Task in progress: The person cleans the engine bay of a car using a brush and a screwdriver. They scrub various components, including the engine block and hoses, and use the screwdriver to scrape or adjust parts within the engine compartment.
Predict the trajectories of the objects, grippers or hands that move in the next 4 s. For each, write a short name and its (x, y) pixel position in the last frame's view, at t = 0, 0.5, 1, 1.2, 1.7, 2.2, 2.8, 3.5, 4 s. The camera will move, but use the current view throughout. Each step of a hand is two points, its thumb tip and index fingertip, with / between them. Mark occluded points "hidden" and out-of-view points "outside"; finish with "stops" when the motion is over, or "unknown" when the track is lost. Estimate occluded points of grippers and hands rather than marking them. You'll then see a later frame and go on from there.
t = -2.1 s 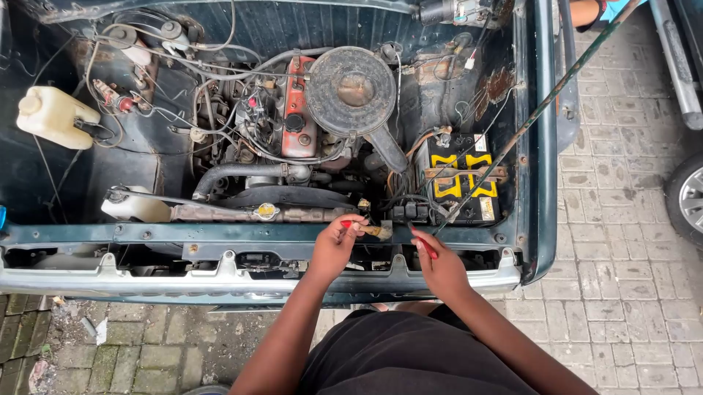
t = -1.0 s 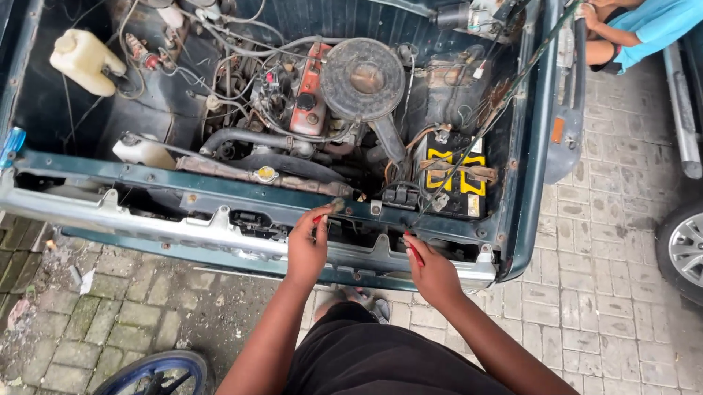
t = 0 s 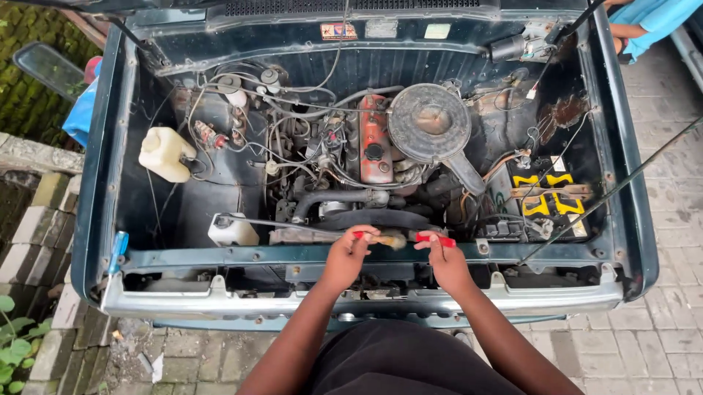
worn wooden brush with pale bristles and red handle tip: (380, 238) (325, 231) (274, 229) (270, 230) (256, 231) (253, 234) (252, 233) (246, 231) (281, 224)
red-handled brush with black bristles: (433, 239) (403, 240) (384, 249) (335, 249) (326, 252) (309, 256) (307, 240) (388, 243) (414, 225)
left hand: (365, 235)/(374, 230) (312, 228)/(319, 223) (267, 229)/(272, 223) (262, 231)/(268, 223) (250, 233)/(257, 225) (245, 234)/(252, 229) (249, 238)/(254, 233) (246, 236)/(253, 229) (276, 235)/(283, 225)
right hand: (434, 238)/(417, 240) (405, 238)/(391, 244) (378, 249)/(376, 244) (336, 251)/(324, 242) (323, 255)/(318, 245) (304, 257)/(303, 249) (302, 243)/(300, 235) (382, 245)/(377, 243) (416, 226)/(403, 227)

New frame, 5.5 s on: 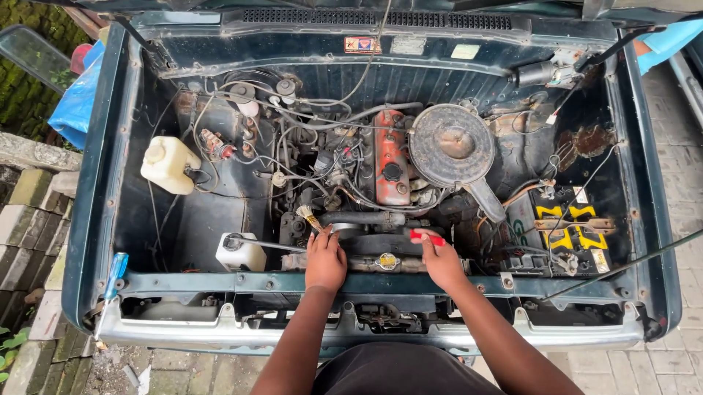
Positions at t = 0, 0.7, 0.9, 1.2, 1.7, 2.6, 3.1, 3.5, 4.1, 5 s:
red-handled brush with black bristles: (425, 237) (399, 232) (387, 230) (414, 230) (439, 250) (439, 253) (468, 220) (487, 185) (437, 182) (454, 163)
right hand: (422, 234)/(416, 259) (399, 233)/(405, 253) (377, 224)/(383, 240) (408, 226)/(411, 242) (437, 245)/(443, 263) (434, 252)/(433, 254) (471, 217)/(461, 216) (493, 184)/(485, 182) (441, 176)/(431, 179) (460, 163)/(447, 159)

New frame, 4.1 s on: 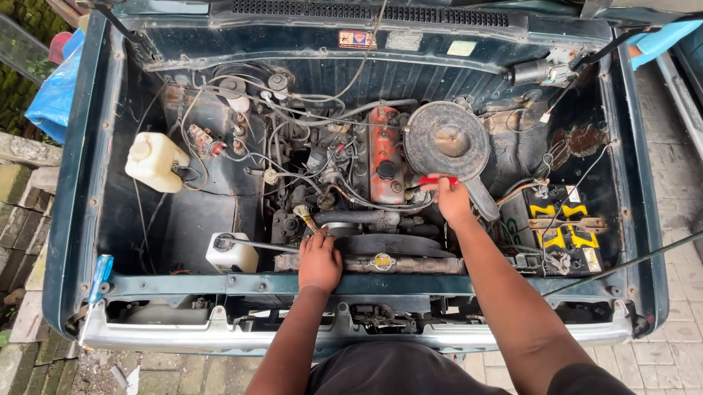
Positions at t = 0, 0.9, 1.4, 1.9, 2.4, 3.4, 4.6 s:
red-handled brush with black bristles: (435, 181) (453, 163) (442, 156) (443, 147) (418, 204) (445, 298) (503, 349)
left hand: (336, 251)/(334, 240) (336, 253)/(334, 241) (336, 253)/(334, 243) (334, 254)/(334, 242) (334, 252)/(337, 240) (350, 262)/(344, 242) (352, 262)/(336, 239)
right hand: (439, 176)/(429, 179) (459, 163)/(446, 158) (453, 150)/(437, 150) (452, 144)/(437, 140) (427, 201)/(407, 204) (456, 306)/(440, 291) (509, 352)/(485, 334)

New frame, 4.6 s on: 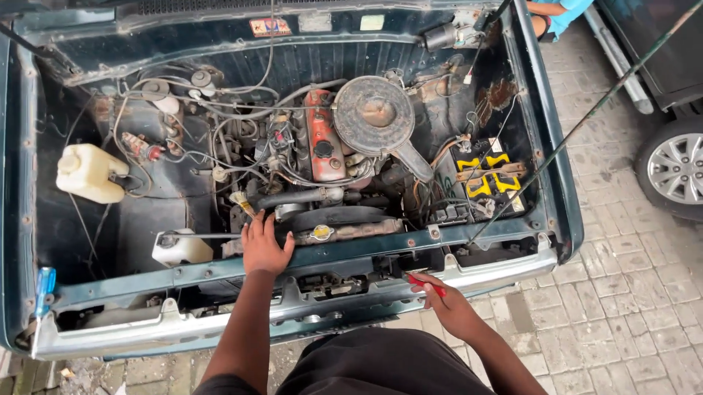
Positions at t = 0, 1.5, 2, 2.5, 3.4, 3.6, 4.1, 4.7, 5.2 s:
worn wooden brush with pale bristles and red handle tip: (247, 207) (250, 204) (245, 199) (253, 245) (220, 242) (214, 245) (223, 244) (256, 245) (194, 235)
red-handled brush with black bristles: (424, 284) (386, 240) (366, 238) (353, 274) (274, 245) (287, 241) (321, 233) (364, 241) (367, 251)
left hand: (289, 234)/(273, 215) (287, 238)/(274, 219) (278, 237)/(271, 214) (241, 246)/(257, 238) (210, 247)/(220, 232) (204, 253)/(212, 239) (216, 250)/(225, 239) (241, 247)/(251, 241) (188, 235)/(197, 227)
right hand: (426, 284)/(410, 275) (386, 233)/(379, 252) (369, 234)/(359, 249) (354, 273)/(345, 270) (271, 246)/(263, 239) (279, 242)/(281, 239) (318, 233)/(311, 234) (369, 237)/(354, 238) (368, 247)/(359, 245)

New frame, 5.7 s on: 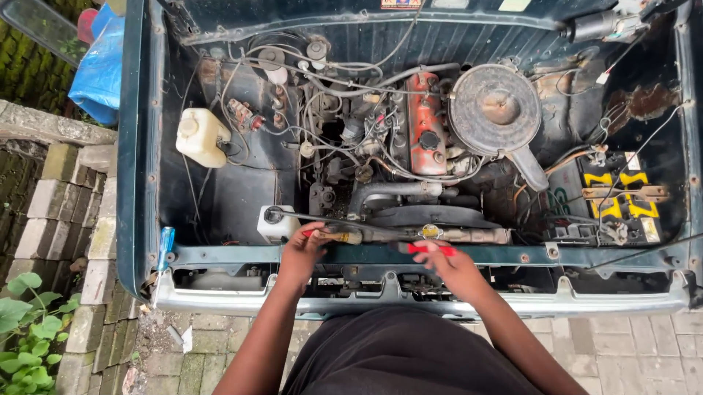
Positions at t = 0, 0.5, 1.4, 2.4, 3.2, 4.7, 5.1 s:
worn wooden brush with pale bristles and red handle tip: (333, 236) (309, 238) (306, 234) (320, 233) (373, 238) (379, 253) (370, 257)
red-handled brush with black bristles: (428, 249) (385, 244) (370, 248) (389, 251) (489, 260) (469, 273) (443, 278)
left hand: (315, 232)/(323, 225) (290, 237)/(299, 227) (295, 238)/(301, 226) (316, 235)/(321, 222) (352, 237)/(362, 228) (368, 254)/(375, 241) (352, 257)/(358, 243)
right hand: (434, 247)/(417, 245) (388, 243)/(372, 237) (368, 252)/(367, 245) (386, 253)/(382, 247) (493, 258)/(478, 248) (481, 274)/(457, 265) (450, 269)/(428, 272)

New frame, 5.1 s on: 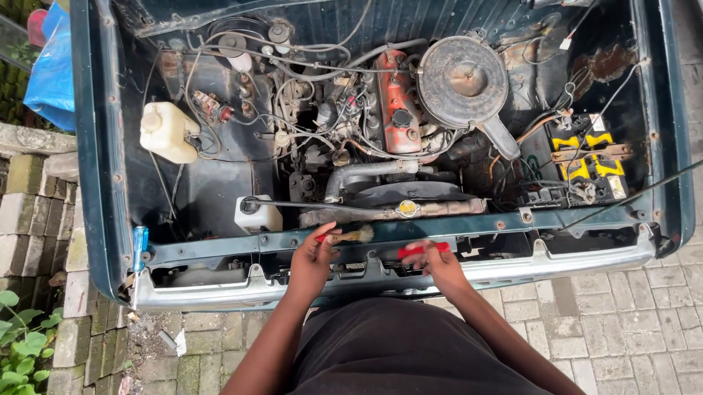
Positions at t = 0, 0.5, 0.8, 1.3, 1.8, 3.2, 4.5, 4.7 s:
worn wooden brush with pale bristles and red handle tip: (346, 236) (323, 233) (316, 228) (306, 226) (303, 228) (330, 240) (295, 239) (287, 242)
red-handled brush with black bristles: (421, 251) (402, 248) (389, 248) (382, 244) (376, 243) (454, 238) (399, 239) (383, 238)
left hand: (328, 237)/(334, 224) (307, 236)/(313, 223) (301, 232)/(307, 219) (286, 234)/(293, 220) (289, 235)/(294, 222) (327, 270)/(329, 269) (286, 253)/(294, 240) (278, 251)/(286, 241)
right hand: (427, 242)/(406, 247) (406, 236)/(388, 246) (394, 240)/(376, 249) (386, 237)/(367, 244) (378, 235)/(360, 243) (459, 244)/(447, 252) (391, 242)/(384, 234) (376, 239)/(367, 233)

